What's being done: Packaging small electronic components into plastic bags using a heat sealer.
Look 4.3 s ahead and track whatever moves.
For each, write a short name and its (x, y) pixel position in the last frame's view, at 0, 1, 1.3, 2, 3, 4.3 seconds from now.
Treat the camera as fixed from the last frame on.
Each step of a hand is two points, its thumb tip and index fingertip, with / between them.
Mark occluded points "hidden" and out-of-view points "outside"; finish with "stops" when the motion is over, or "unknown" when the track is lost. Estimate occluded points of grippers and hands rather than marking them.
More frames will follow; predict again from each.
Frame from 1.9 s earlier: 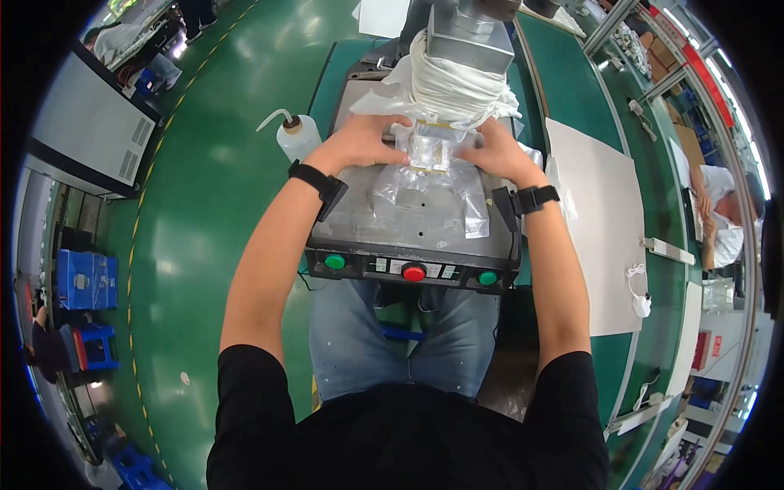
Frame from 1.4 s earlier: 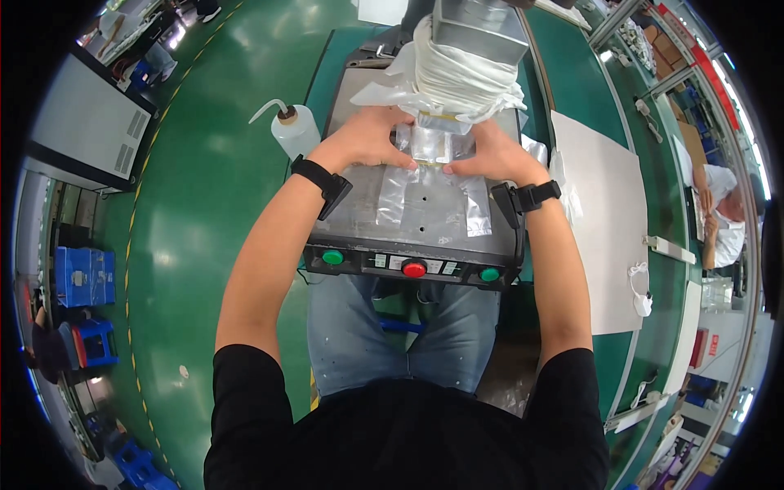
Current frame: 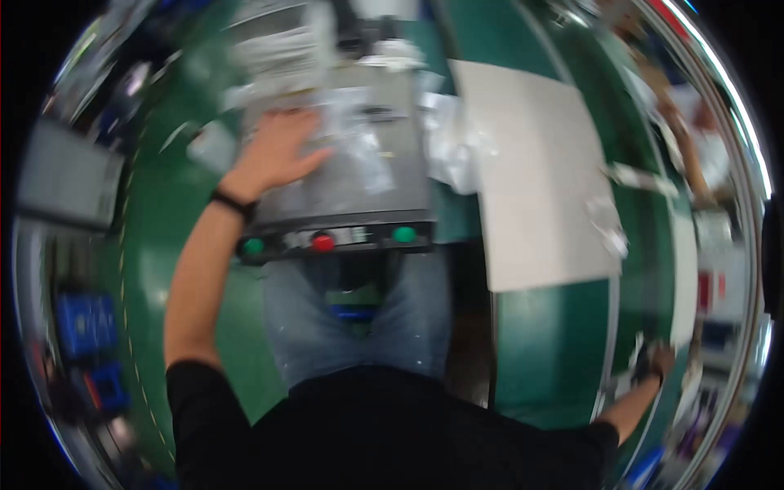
white power adapter with cable: (653, 355) (325, 148) (305, 130) (310, 133) (319, 131) (308, 133)
left hand: (329, 161)/(323, 131) (304, 172)/(298, 132) (297, 186)/(292, 145) (312, 153)/(308, 118) (322, 131)/(314, 117) (307, 142)/(311, 118)
right hand: (684, 351)/(689, 346) (349, 140)/(349, 130) (322, 118)/(326, 104) (325, 118)/(329, 97) (343, 149)/(343, 100) (316, 123)/(309, 99)

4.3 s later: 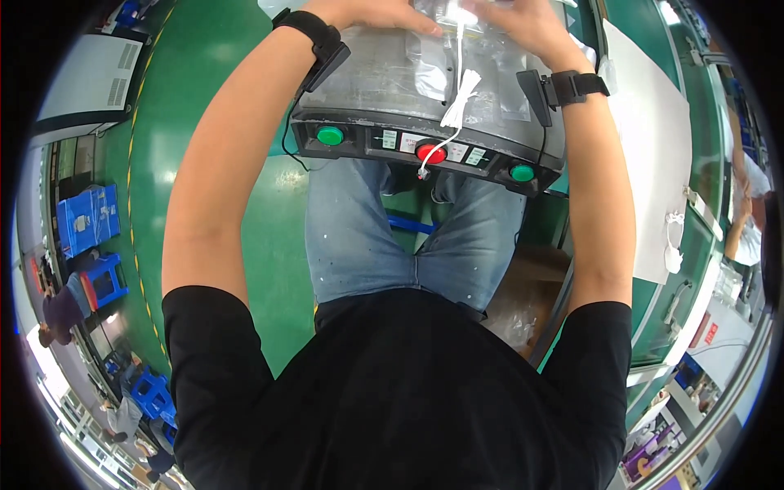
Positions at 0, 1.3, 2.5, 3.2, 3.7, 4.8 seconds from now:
white power adapter with cable: (461, 12) (480, 21) (480, 21) (480, 21) (480, 21) (465, 6)
white power adapter with cable: hidden (674, 374) (674, 374) (659, 353) (685, 329) (558, 98)
left hand: (445, 21)/outside (404, 15)/(396, 1) (332, 143)/(335, 143) (384, 160)/(387, 165) (444, 66)/(443, 61) (472, 34)/(477, 39)
right hand: (471, 7)/outside (528, 34)/(537, 29) (483, 185)/(494, 184) (656, 352)/(657, 351) (688, 336)/(688, 333) (567, 121)/(551, 108)

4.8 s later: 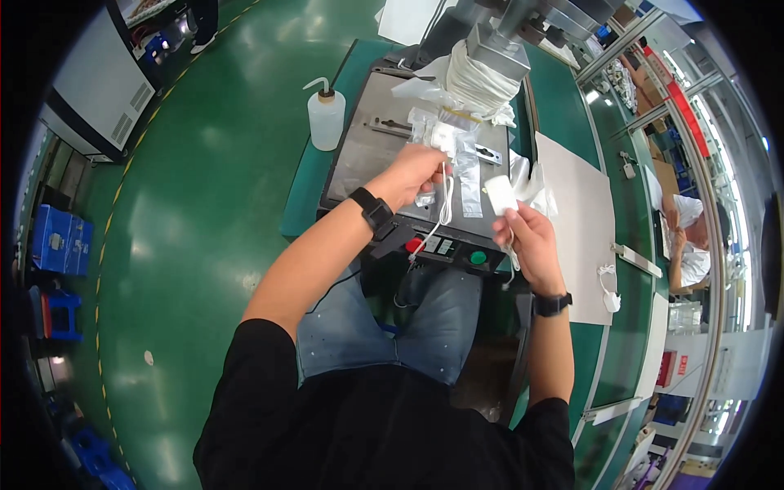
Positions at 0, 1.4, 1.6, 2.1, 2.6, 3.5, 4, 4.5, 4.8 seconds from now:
white power adapter with cable: (443, 138) (314, 210) (293, 222) (340, 240) (383, 136) (292, 256) (280, 250) (293, 227) (300, 220)
white power adapter with cable: (500, 195) (458, 151) (458, 151) (458, 151) (458, 151) (305, 240) (300, 231) (320, 208) (326, 202)
white power adapter with cable: (611, 301) (611, 301) (611, 301) (608, 291) (678, 293) (448, 138) (438, 140) stops
left hand: (445, 159)/(448, 162) (333, 223)/(347, 236) (318, 225)/(337, 227) (355, 222)/(389, 248) (421, 151)/(427, 155) (337, 267)/(359, 279) (324, 257)/(344, 267) (335, 235)/(347, 245) (336, 228)/(348, 239)
right hand: (507, 212)/(496, 207) (468, 257)/(467, 259) (493, 263)/(499, 257) (611, 286)/(609, 287) (663, 301)/(676, 290) (443, 154)/(452, 136) (433, 166)/(449, 143) (441, 183)/(458, 152) (476, 257)/(470, 267)

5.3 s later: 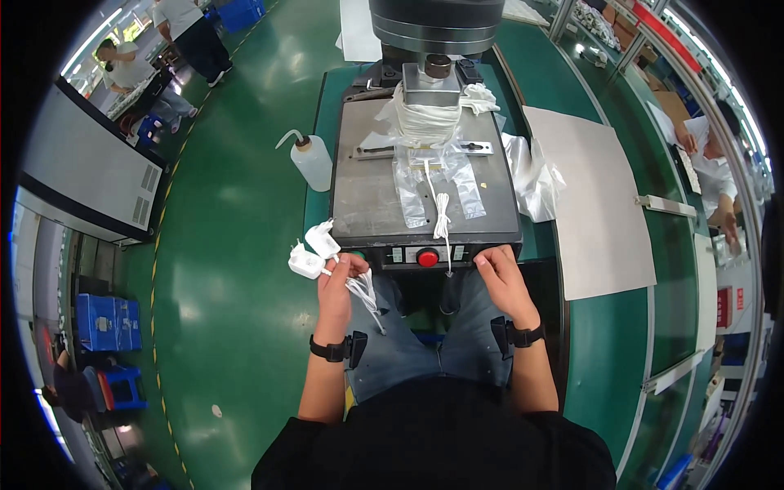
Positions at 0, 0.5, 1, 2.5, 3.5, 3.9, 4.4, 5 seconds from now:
white power adapter with cable: (305, 261) (316, 269) (321, 234) (321, 298) (313, 277) (295, 289) (316, 285) (337, 205)
white power adapter with cable: (322, 240) (356, 277) (359, 239) (315, 296) (317, 268) (313, 289) (344, 289) (364, 212)
white power adapter with cable: (425, 157) (425, 157) (425, 157) (319, 281) (321, 258) (317, 277) (347, 274) (362, 210)
white power adapter with cable: hidden (702, 305) (702, 305) (440, 145) (432, 150) stops
left hand: (345, 258)/(359, 263) (348, 251)/(392, 262) (366, 222)/(389, 229) (363, 285)/(386, 303) (351, 254)/(371, 256) (335, 272)/(354, 271) (359, 275)/(374, 264) (395, 196)/(389, 171)
right hand: (481, 261)/(480, 260) (503, 275)/(515, 264) (701, 316)/(698, 317) (444, 161)/(445, 157) (514, 252)/(503, 268) (476, 364)/(499, 352) outside/(586, 465) (660, 443)/(638, 434)

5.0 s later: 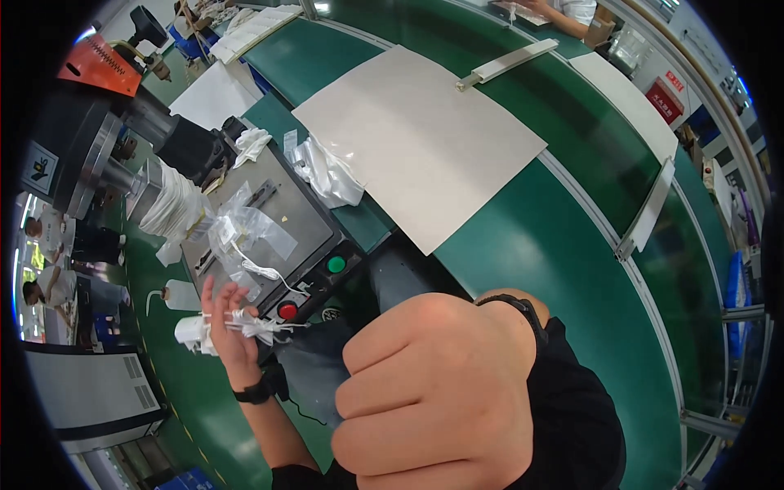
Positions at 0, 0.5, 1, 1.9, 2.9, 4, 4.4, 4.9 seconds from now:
white power adapter with cable: (192, 333) (219, 322) (224, 301) (219, 373) hidden hidden hidden hidden
white power adapter with cable: (198, 331) (207, 303) (221, 287) (214, 345) hidden hidden hidden hidden
white power adapter with cable: (206, 325) (211, 298) (214, 264) (197, 348) hidden hidden hidden hidden
white power adapter with cable: (229, 233) (229, 233) (224, 236) (202, 316) hidden hidden hidden hidden
white power adapter with cable: hidden hidden hidden (594, 124) (594, 124) (228, 234) (220, 239) (226, 233)
left hand: (218, 297)/(212, 277) (234, 274)/(235, 260) (235, 255)/(248, 247) (244, 332)/(245, 312) (313, 351)/(326, 345) (301, 354)/(308, 343) (301, 384)/(310, 378) (293, 360)/(303, 354)
right hand: outside outside/(374, 442) (332, 438)/(351, 399) (283, 375)/(273, 355) (620, 131)/(619, 128) (264, 226)/(267, 234) (243, 240)/(239, 220) (269, 235)/(245, 207)

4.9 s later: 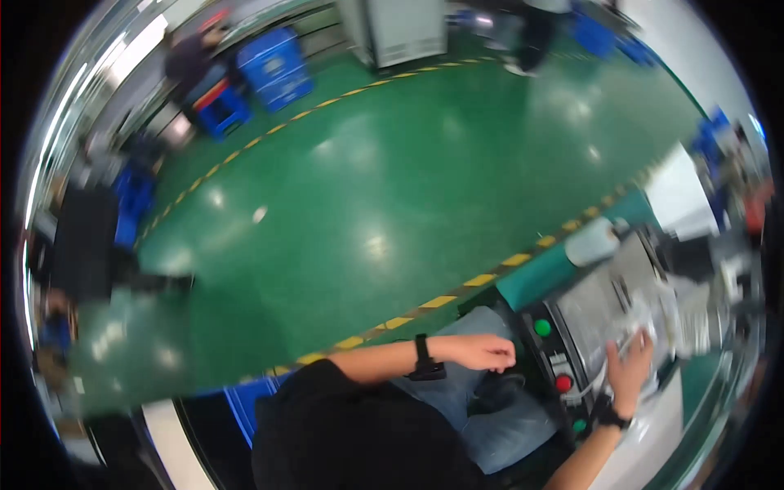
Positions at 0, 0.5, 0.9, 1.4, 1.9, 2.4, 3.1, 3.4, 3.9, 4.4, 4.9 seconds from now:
white power adapter with cable: (639, 333) (628, 324) (634, 326) (642, 333) (642, 333) (642, 333) (642, 344) outside outside stops
left hand: (509, 364)/(508, 367) (527, 368)/(523, 370) (518, 369)/(516, 369) (523, 336)/(522, 341) (531, 324)/(531, 328) (530, 337)/(529, 340) (523, 382)/(521, 383) (538, 411)/(535, 412) (564, 283)/(554, 285) (561, 288)/(546, 284) (562, 289)/(544, 287)
right hand: (612, 348)/(638, 328) (617, 332)/(634, 322) (616, 337)/(637, 321) (608, 356)/(625, 346) (570, 408)/(566, 409) (569, 402)/(571, 404) (641, 402)/(633, 400) unknown

